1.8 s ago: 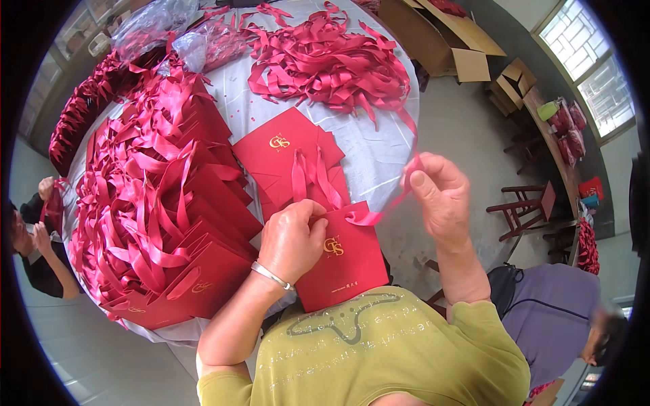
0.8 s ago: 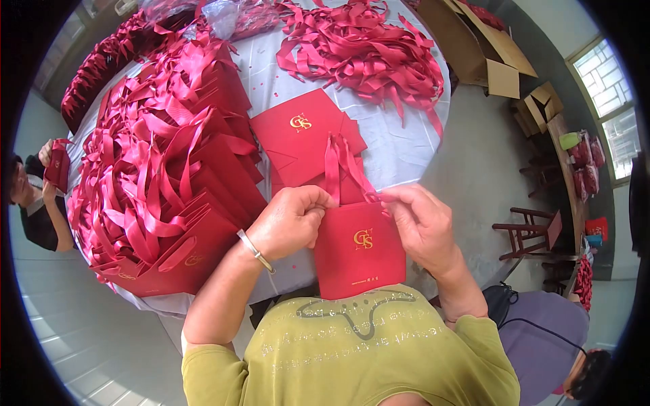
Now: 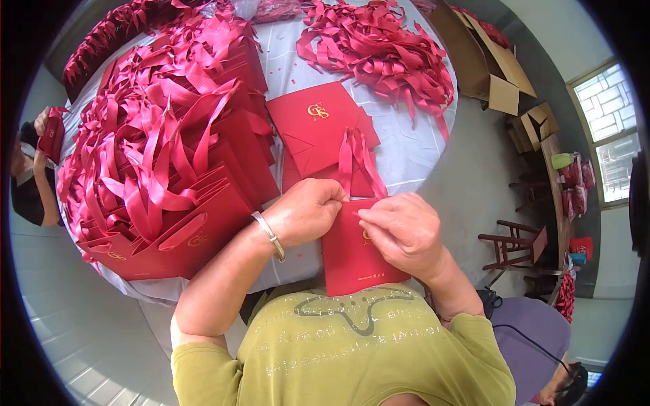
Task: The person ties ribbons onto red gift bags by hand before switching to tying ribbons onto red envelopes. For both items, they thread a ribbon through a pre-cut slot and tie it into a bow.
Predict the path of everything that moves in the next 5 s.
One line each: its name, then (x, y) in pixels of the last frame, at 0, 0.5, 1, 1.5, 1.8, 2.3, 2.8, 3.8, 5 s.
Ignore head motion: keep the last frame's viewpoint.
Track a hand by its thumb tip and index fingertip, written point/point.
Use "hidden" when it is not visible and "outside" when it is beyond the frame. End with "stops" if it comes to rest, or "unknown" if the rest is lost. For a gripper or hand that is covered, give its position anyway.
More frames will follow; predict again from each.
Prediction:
red gift bag with gold logo: (364, 248) (364, 247) (372, 254) (388, 256) (391, 256) (386, 258) (385, 258) (381, 259) (379, 258)
pink satin ribbon: (377, 186) (376, 184) (377, 227) (406, 252) (407, 254) (400, 250) (399, 252) (377, 223) (383, 225)
left hand: (336, 204)/(341, 204) (339, 203)/(344, 203) (349, 222)/(352, 209) (367, 238)/(371, 227) (370, 237)/(378, 228) (364, 237)/(373, 228) (366, 237)/(371, 229) (361, 246)/(361, 218) (352, 234)/(345, 214)
right hand: (365, 225)/(368, 215) (361, 218)/(364, 213) (362, 213)/(365, 207) (371, 224)/(354, 214) (372, 228)/(355, 216) (359, 220)/(350, 201) (360, 226)/(355, 208) (369, 136)/(376, 136) (401, 233)/(406, 227)

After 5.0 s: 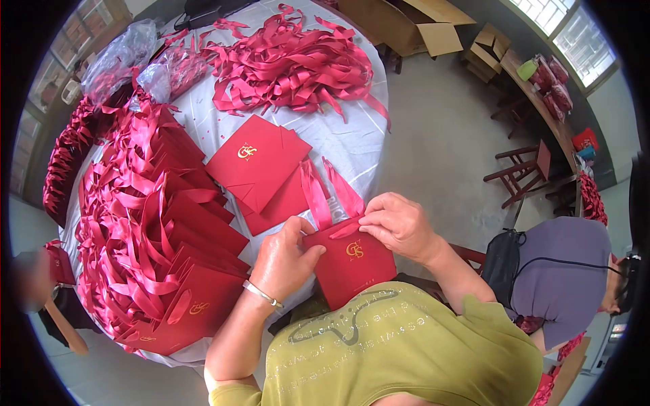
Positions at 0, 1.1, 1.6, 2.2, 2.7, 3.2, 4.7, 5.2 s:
red gift bag with gold logo: (353, 261) (352, 263) (347, 248) (187, 336) (203, 323) (205, 312) (202, 305) (202, 305)
red gift bag with gold logo: (257, 163) (257, 163) (257, 163) (257, 163) (257, 163) (257, 163) (310, 230) (310, 230)
pink satin ribbon: (344, 229) (324, 220) (333, 203) (177, 322) (192, 308) (199, 303) (191, 306) (191, 306)
left hand: (320, 249)/(307, 234) (322, 251)/(314, 231) (310, 233)/(294, 214) (169, 387)/(145, 374) (215, 330)/(176, 340) (221, 330)/(172, 337) (283, 222)/(272, 202) (284, 223)/(273, 206)
right hand: (365, 229)/(367, 221) (316, 210)/(325, 203) (375, 200)/(369, 193) (206, 317)/(195, 299) (229, 305)/(214, 243) (241, 299)/(222, 242) (309, 226)/(290, 188) (254, 63)/(268, 56)

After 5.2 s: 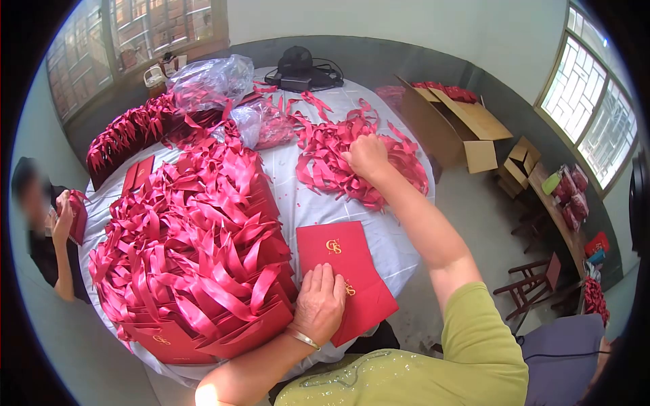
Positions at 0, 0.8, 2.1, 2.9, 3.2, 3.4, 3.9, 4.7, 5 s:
red gift bag with gold logo: (355, 302) (357, 306) (357, 306) (357, 306) (357, 306) (355, 305) (350, 318) (352, 337) (352, 337)
pink satin ribbon: hidden (398, 248) (399, 256) (409, 263) (416, 252) (417, 263) (420, 273) (379, 306) (370, 306)
left hand: (340, 291)/(336, 275) (349, 303)/(352, 288) (348, 300)/(350, 284) (344, 295)/(345, 276) (343, 294)/(346, 271) (344, 292)/(347, 267) (347, 286)/(342, 270) (356, 314)/(361, 304) (356, 310)/(361, 303)
right hand: (344, 154)/(355, 153) (359, 226)/(369, 221) (360, 210)/(356, 204) (369, 219)/(365, 217) (374, 272)/(373, 264) (372, 287)/(376, 276) (372, 300)/(378, 288) (383, 313)/(385, 305) (376, 311)/(379, 305)

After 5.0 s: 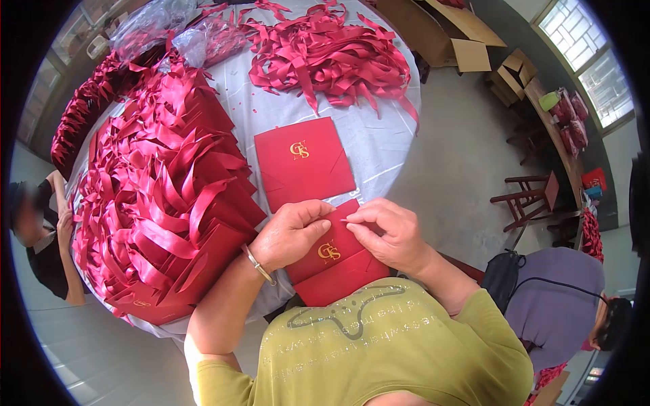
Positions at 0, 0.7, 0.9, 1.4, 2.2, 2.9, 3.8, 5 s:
red gift bag with gold logo: (334, 258) (332, 259) (333, 261) (338, 265) (339, 266) (342, 269) (341, 266) (356, 259)
pink satin ribbon: (344, 220) (328, 221) (347, 227) (354, 234) (342, 212) (361, 226) (401, 233) (385, 229)
left hand: (330, 225)/(337, 216) (324, 225)/(333, 215) (330, 227)/(329, 219) (337, 232)/(325, 225) (340, 231)/(330, 228) (344, 233)/(345, 219) (346, 226)/(338, 220) (323, 228)/(332, 220)
right hand: (353, 226)/(355, 218) (336, 221)/(340, 216) (341, 203)/(340, 195) (339, 218)/(327, 218) (326, 153)/(326, 148) (366, 237)/(367, 204) (463, 274)/(456, 243) (381, 211)/(378, 200)

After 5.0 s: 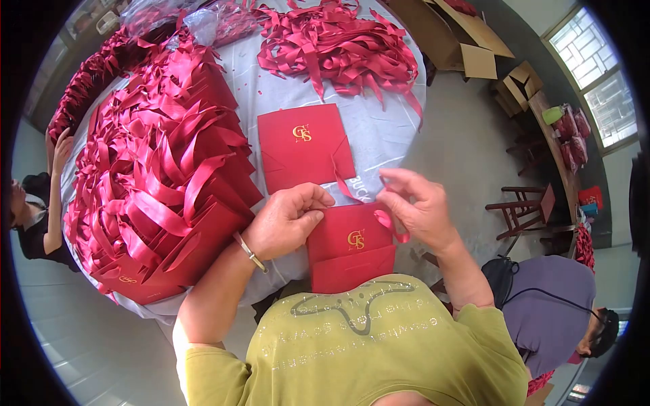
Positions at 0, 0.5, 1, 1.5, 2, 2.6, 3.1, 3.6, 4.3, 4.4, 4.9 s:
pink satin ribbon: (384, 217) (335, 186) (334, 187) (328, 174) (378, 240) (367, 239) (357, 237) (351, 243) (346, 222) stops
left hand: (320, 211)/(331, 205) (317, 213)/(326, 209) (319, 217)/(325, 215) (320, 216)/(328, 214) (332, 228)/(321, 211) (336, 233)/(321, 221) (334, 240)/(328, 225) (332, 240)/(328, 229) (322, 231)/(318, 223) (323, 232)/(318, 222) (323, 230)/(316, 216)
right hand: (381, 199)/(379, 187) (350, 214)/(347, 207) (340, 224)/(338, 221) (327, 221)/(334, 212) (336, 212)/(324, 209) (321, 187)/(316, 174) (318, 186)/(318, 182) (322, 180)/(317, 178) (335, 132)/(341, 127) (359, 129)/(365, 128) (378, 274)/(373, 262)

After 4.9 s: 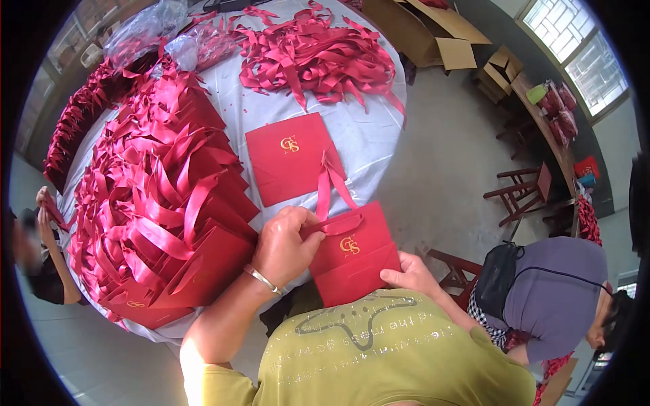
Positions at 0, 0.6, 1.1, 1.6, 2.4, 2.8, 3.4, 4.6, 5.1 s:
red gift bag with gold logo: (352, 255) (354, 255) (352, 252) (353, 254) (330, 176) (336, 194) (332, 202) (334, 236) (335, 240)
pink satin ribbon: (341, 225) (342, 226) (342, 224) (342, 224) (276, 163) (284, 159) (282, 161) (315, 174) (315, 177)
pink satin ribbon: hidden hidden hidden hidden hidden hidden (353, 89) (397, 183) (344, 194)
left hand: (320, 235)/(312, 223) (321, 234)/(314, 224) (321, 237)/(316, 225) (321, 234)/(314, 223) (298, 202)/(290, 191) (305, 209)/(294, 183) (308, 214)/(300, 186) (313, 205)/(310, 197) (317, 205)/(312, 198)
right hand: (381, 272)/(375, 262) (329, 156)/(319, 143) (322, 157)/(321, 152) (393, 223)/(390, 213) (333, 229)/(318, 204) (326, 267)/(317, 243) (366, 108)/(359, 104) (439, 127)/(437, 120) (350, 198)/(349, 189)

